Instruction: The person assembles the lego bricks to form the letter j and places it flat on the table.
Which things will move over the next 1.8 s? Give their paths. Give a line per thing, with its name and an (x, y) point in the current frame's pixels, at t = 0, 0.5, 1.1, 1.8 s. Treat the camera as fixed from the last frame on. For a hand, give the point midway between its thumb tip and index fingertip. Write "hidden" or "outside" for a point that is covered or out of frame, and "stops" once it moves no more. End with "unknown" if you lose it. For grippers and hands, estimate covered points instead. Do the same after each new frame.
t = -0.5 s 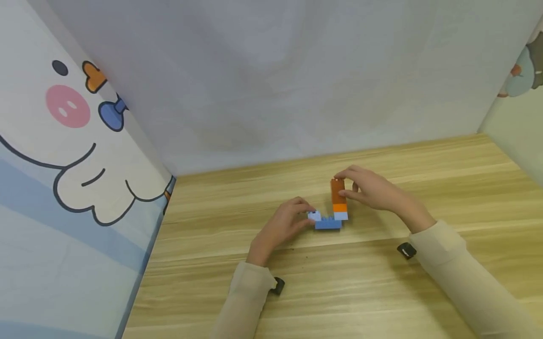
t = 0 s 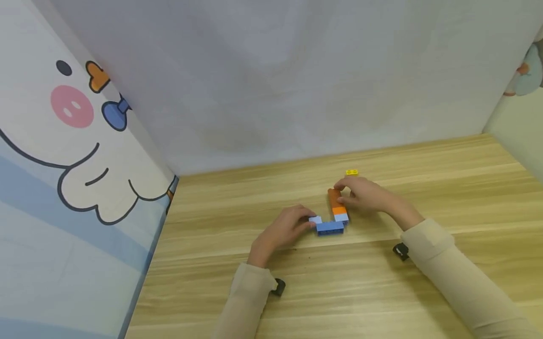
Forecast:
right hand: (329, 192) (339, 177) (346, 173) (336, 176)

